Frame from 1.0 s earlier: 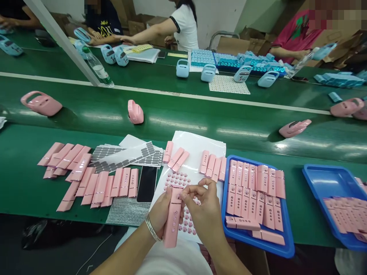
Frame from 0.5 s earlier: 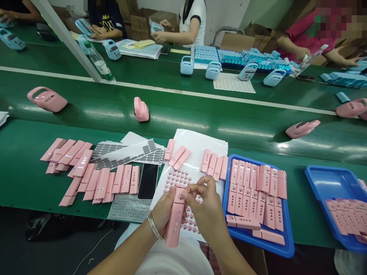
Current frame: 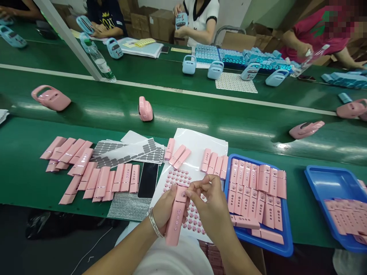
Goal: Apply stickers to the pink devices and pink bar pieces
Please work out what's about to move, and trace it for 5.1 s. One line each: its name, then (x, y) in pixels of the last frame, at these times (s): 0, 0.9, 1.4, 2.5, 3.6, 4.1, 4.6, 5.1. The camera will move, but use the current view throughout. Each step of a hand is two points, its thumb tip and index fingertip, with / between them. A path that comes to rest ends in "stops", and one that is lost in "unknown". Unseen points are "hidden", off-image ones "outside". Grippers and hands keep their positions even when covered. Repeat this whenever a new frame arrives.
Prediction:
pink bar piece: (176, 216) (178, 217) (181, 209) (264, 210) (227, 209) (247, 174) hidden hidden
pink bar piece: (206, 160) (206, 160) (206, 160) (207, 157) (187, 172) (187, 185) (177, 193) (165, 193)
left hand: (176, 182)/(186, 201) (177, 184)/(191, 202) (179, 179)/(191, 189) (209, 168)/(210, 164) (185, 182)/(186, 180) (190, 193)/(182, 185) (179, 200)/(175, 185) (164, 186)/(175, 187)
right hand: (190, 190)/(200, 185) (190, 191)/(199, 189) (180, 218)/(187, 196) (260, 210)/(273, 207) (218, 216)/(235, 200) (244, 178)/(248, 175) (220, 181)/(220, 176) (200, 184)/(198, 175)

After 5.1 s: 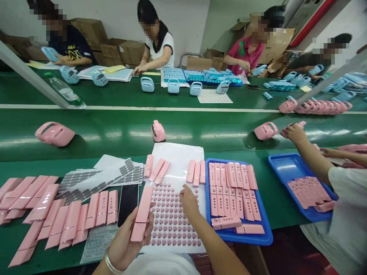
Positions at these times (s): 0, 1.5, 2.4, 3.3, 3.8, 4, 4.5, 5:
pink bar piece: (142, 214) (151, 231) (161, 235) (163, 234) (163, 235) (163, 235) (159, 231) (166, 219)
left hand: (140, 207)/(152, 205) (149, 206)/(166, 219) (161, 214)/(167, 214) (162, 212)/(169, 213) (163, 212)/(169, 213) (163, 212)/(169, 215) (157, 209)/(166, 213) (162, 199)/(170, 202)
right hand: (183, 195)/(180, 186) (176, 196)/(186, 191) (173, 207)/(179, 199) (174, 203)/(177, 201) (174, 204)/(177, 202) (173, 206)/(177, 202) (180, 199)/(183, 194) (172, 213)/(176, 196)

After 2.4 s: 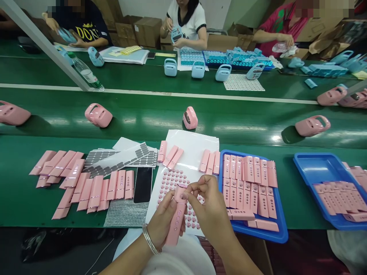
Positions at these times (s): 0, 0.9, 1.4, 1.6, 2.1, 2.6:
pink bar piece: (177, 216) (179, 216) (179, 216) (179, 216) (175, 213) (180, 203)
left hand: (177, 197)/(181, 198) (178, 196)/(183, 197) (178, 196)/(184, 198) (178, 196)/(183, 199) (173, 192)/(181, 197) (177, 184)/(184, 188)
right hand: (189, 192)/(196, 186) (191, 189)/(195, 188) (191, 190)/(194, 189) (190, 192)/(194, 188) (197, 186)/(201, 182) (187, 198)/(191, 183)

